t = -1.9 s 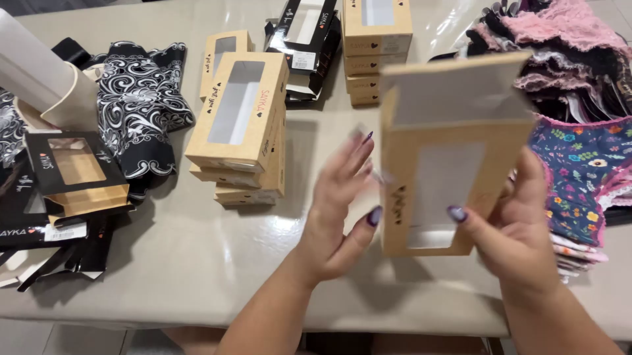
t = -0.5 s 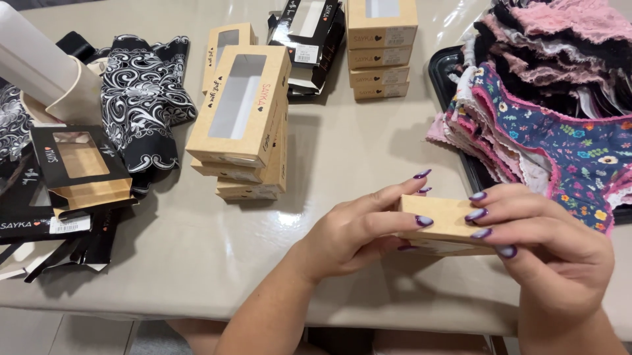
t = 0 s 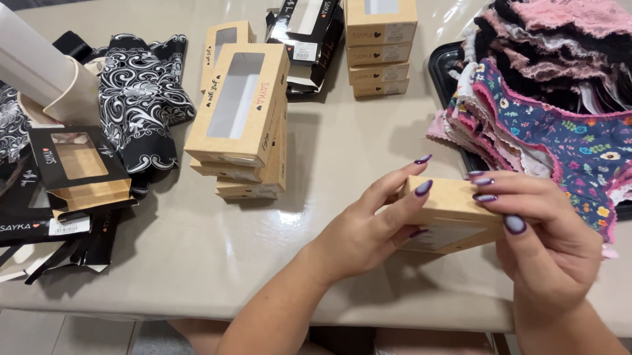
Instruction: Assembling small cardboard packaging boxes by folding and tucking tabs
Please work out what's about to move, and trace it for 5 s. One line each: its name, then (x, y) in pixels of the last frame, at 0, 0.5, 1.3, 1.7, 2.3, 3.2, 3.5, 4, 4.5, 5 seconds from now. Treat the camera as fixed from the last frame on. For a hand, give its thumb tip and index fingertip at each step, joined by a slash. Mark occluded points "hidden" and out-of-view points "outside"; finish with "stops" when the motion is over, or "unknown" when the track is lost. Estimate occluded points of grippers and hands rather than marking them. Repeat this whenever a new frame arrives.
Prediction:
kraft window box: (454, 215) (450, 216) (416, 217) (369, 158) (438, 124) (407, 170) (407, 185) (457, 153) (221, 79) (211, 83)
left hand: (412, 225)/(426, 194) (409, 218)/(430, 204) (414, 212)/(431, 203) (390, 203)/(428, 195) (346, 186)/(286, 123) (372, 213)/(368, 192) (386, 219)/(393, 206) (383, 181)/(359, 147) (402, 228)/(402, 225) (451, 187)/(465, 184)
right hand: (514, 216)/(491, 204) (523, 206)/(500, 196) (463, 218)/(434, 189) unknown

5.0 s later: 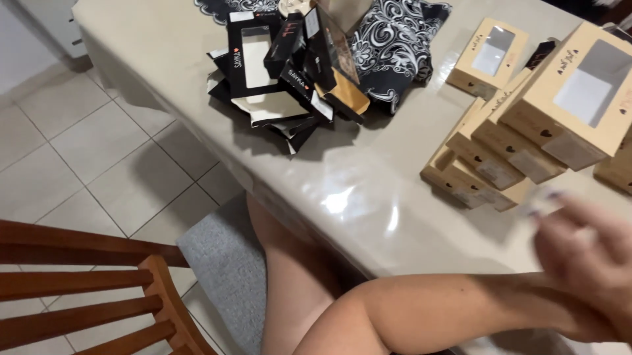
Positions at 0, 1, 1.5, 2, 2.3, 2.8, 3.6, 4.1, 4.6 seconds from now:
kraft window box: (581, 94) (581, 94) (549, 57) (496, 34) stops
kraft window box: (513, 148) (513, 148) (488, 112) (442, 94) stops
kraft window box: (481, 163) (481, 163) (459, 130) (421, 111) stops
kraft window box: (474, 185) (474, 185) (448, 149) (416, 135) stops
kraft window box: (452, 189) (452, 189) (432, 159) (407, 144) stops
black window box: (541, 54) (541, 54) (541, 54) (541, 54) (628, 68) (617, 69) (614, 63) (616, 60) outside
left hand: (604, 322)/(622, 331) (564, 280)/(568, 283) (544, 279)/(549, 284) (564, 308)/(566, 319) (557, 304)/(564, 317) (550, 295)/(554, 314) (551, 293)/(551, 310) (564, 296)/(560, 309) outside
right hand: (544, 228)/(537, 215) (602, 193)/outside (537, 91)/(494, 104) (500, 93)/(490, 101) (595, 107)/(625, 111) (577, 105)/(573, 117) (565, 104)/(571, 112) (585, 103)/(597, 104) outside

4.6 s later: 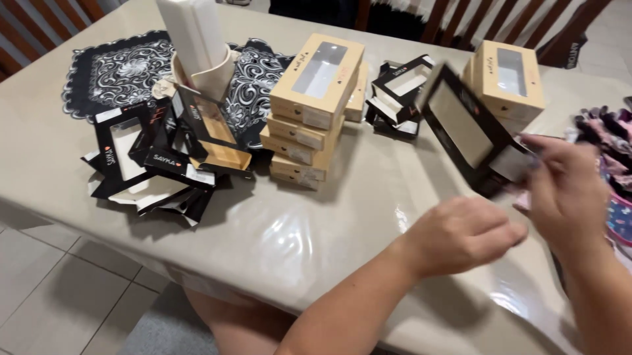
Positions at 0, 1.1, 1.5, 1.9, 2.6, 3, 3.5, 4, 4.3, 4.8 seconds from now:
black window box: (472, 128) outside (627, 273) (611, 241) (613, 268) (616, 264) (620, 271) (616, 268) (614, 267) (586, 208)
left hand: (507, 232)/(515, 230) (551, 281)/(589, 238) (543, 338)/(592, 268) (553, 282)/(584, 252) (546, 278)/(571, 264) (541, 283)/(554, 264) (550, 288)/(573, 264) (549, 289)/(568, 268) (551, 286)/(570, 264) (544, 282)/(571, 284)
right hand: (540, 163)/(538, 156) (591, 292)/outside (583, 282)/(611, 258) (624, 283)/(606, 261) outside/(623, 322) (588, 310)/outside (575, 322)/(622, 278) (580, 327)/(619, 287) (583, 316)/(601, 271) (623, 241)/(593, 208)

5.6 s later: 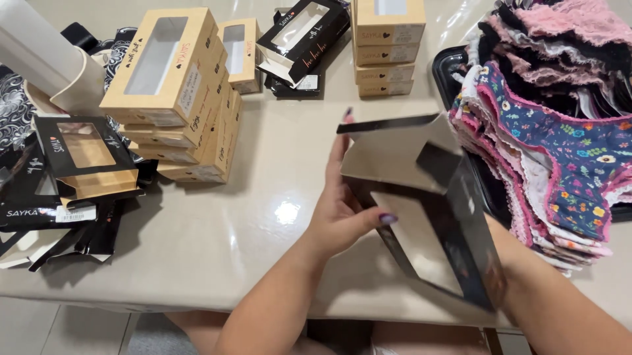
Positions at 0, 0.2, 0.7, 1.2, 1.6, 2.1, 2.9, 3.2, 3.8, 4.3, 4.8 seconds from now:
black window box: (425, 212) (414, 183) (475, 218) (458, 219) (457, 217) (459, 216) (290, 161) (254, 153) stops
black window box with red script: (302, 36) (302, 36) (302, 36) (302, 36) (302, 36) (302, 36) (302, 36) (297, 37) (310, 9) (365, 128) (439, 156)
left hand: (391, 211)/(344, 124) (390, 206)/(348, 154) (418, 236)/(424, 199) (416, 242)/(407, 212) (415, 232)/(432, 221) (409, 227)/(427, 218) (391, 219)/(411, 199) (373, 197)/(386, 184) (345, 172)/(353, 152) (291, 142)/(285, 120) (384, 199)/(368, 146)
right hand: (438, 236)/(424, 216) (503, 183)/(493, 156) (520, 248)/(500, 220) (512, 237)/(504, 223) (512, 235)/(491, 218) (482, 240)/(492, 210) (303, 168)/(319, 135) (288, 110)/(282, 90) (311, 39)/(303, 35) (423, 238)/(415, 233) (482, 215)/(516, 175)

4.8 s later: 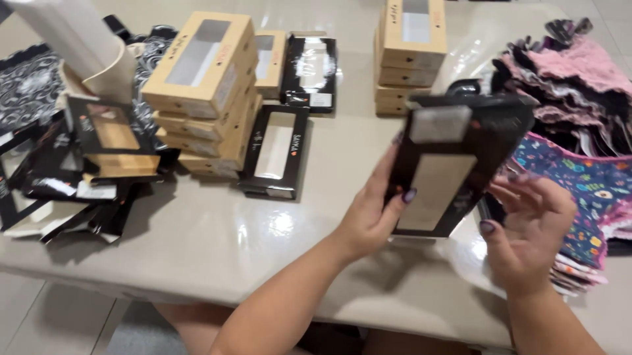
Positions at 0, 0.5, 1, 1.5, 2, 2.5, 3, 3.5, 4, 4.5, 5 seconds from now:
black window box with red script: (452, 168) (497, 234) (495, 253) (465, 220) (447, 221) (449, 211) (451, 196) (453, 193) (464, 189) (457, 188) (467, 211)
left hand: (405, 195)/(395, 146) (423, 250)/(451, 214) (437, 253)/(459, 249) (449, 260)/(462, 262) (445, 259)/(459, 260) (440, 255)/(458, 257) (448, 248)/(461, 253) (445, 241)/(459, 245) (431, 228)/(452, 231) (439, 236)/(457, 233) (428, 245)/(450, 225)
right hand: (492, 221)/(527, 186) (494, 252)/(568, 210) (587, 284)/(561, 266) (531, 270)/(533, 243) (525, 235)/(529, 232) (543, 220)/(495, 193) (531, 230)/(505, 212) (527, 231)/(503, 211) (542, 243)/(512, 216) (528, 233)/(509, 219) (543, 240)/(526, 213)

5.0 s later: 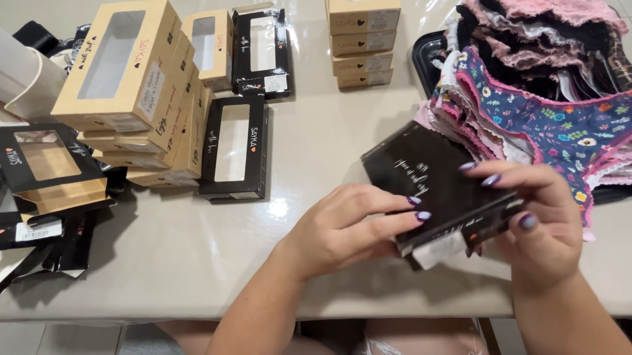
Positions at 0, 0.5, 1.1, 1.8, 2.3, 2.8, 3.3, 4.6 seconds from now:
black window box with red script: (439, 189) (393, 197) (394, 195) (399, 198) (404, 199) (382, 188) (380, 176) (481, 211)
left hand: (391, 246)/(415, 218) (412, 227)/(430, 204) (416, 223)/(430, 188) (420, 223)/(447, 202) (427, 232)/(445, 210) (410, 253)/(408, 176) (427, 221)/(451, 207) (414, 240)/(425, 214)
right hand: (519, 218)/(500, 187) (432, 276)/(461, 198) (449, 248)/(469, 207) (465, 240)/(467, 232) (461, 242)/(467, 193) (432, 248)/(424, 184) (444, 233)/(451, 170) (530, 220)/(527, 207)

